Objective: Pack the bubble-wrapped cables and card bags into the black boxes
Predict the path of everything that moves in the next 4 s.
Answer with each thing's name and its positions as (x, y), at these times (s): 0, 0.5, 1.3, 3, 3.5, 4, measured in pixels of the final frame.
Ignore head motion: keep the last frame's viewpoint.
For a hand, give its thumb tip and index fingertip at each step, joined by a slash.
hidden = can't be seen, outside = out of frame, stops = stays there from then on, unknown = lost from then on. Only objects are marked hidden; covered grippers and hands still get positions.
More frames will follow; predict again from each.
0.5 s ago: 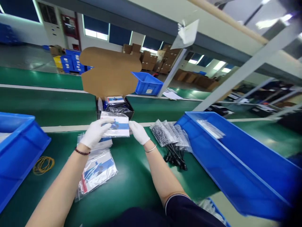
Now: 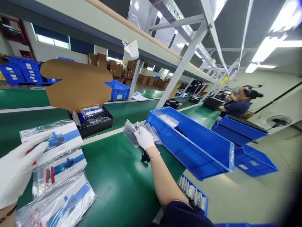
bubble-wrapped black cable: (132, 134) (59, 137) (67, 136) (21, 176) (45, 168) (52, 153)
clear bag with blue and white card: hidden hidden (76, 157) hidden (56, 139) hidden
right hand: (135, 132)/(137, 134) (68, 148)/(70, 128) (72, 141)/(83, 141) (74, 131)/(73, 136) (65, 153)/(60, 135) (65, 152)/(56, 142)

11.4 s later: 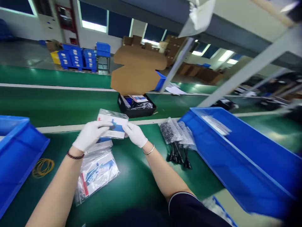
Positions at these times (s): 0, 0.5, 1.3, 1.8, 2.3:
bubble-wrapped black cable: (168, 131) (168, 130) (104, 113) (106, 114) (106, 116)
clear bag with blue and white card: (113, 124) (102, 117) (107, 136) (109, 136) (109, 139)
left hand: (109, 127)/(111, 126) (104, 125)/(106, 120) (107, 120)/(109, 119) (109, 121)/(112, 120) (110, 121)/(112, 126)
right hand: (125, 125)/(124, 127) (166, 133)/(170, 127) (109, 120)/(112, 120) (111, 121)/(119, 122) (112, 121)/(119, 122)

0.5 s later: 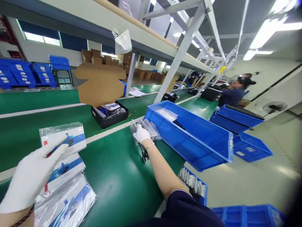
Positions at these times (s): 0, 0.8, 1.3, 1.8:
bubble-wrapped black cable: (136, 131) (63, 136) (66, 136) (67, 138)
clear bag with blue and white card: (64, 141) (75, 160) (77, 160) (78, 163)
left hand: (61, 151)/(66, 143) (65, 144)/(70, 141) (68, 144)/(75, 140) (69, 144)/(76, 148)
right hand: (135, 134)/(137, 127) (69, 142)/(74, 141) (73, 142)/(83, 140) (73, 142)/(82, 140)

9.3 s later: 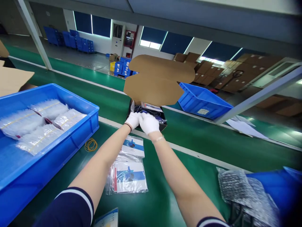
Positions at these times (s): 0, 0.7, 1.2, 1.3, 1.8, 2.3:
bubble-wrapped black cable: (234, 186) (234, 186) (239, 186) (245, 187) (159, 129) (150, 129)
clear bag with blue and white card: (132, 145) (153, 132) (157, 142) (158, 144) (164, 158) (157, 153)
left hand: (142, 122)/(144, 115) (151, 135)/(151, 133) unknown
right hand: (136, 119)/(140, 119) (160, 136)/(155, 138) (250, 200)/(239, 193) (248, 192)/(239, 190) (171, 132)/(164, 128) (158, 132)/(157, 131)

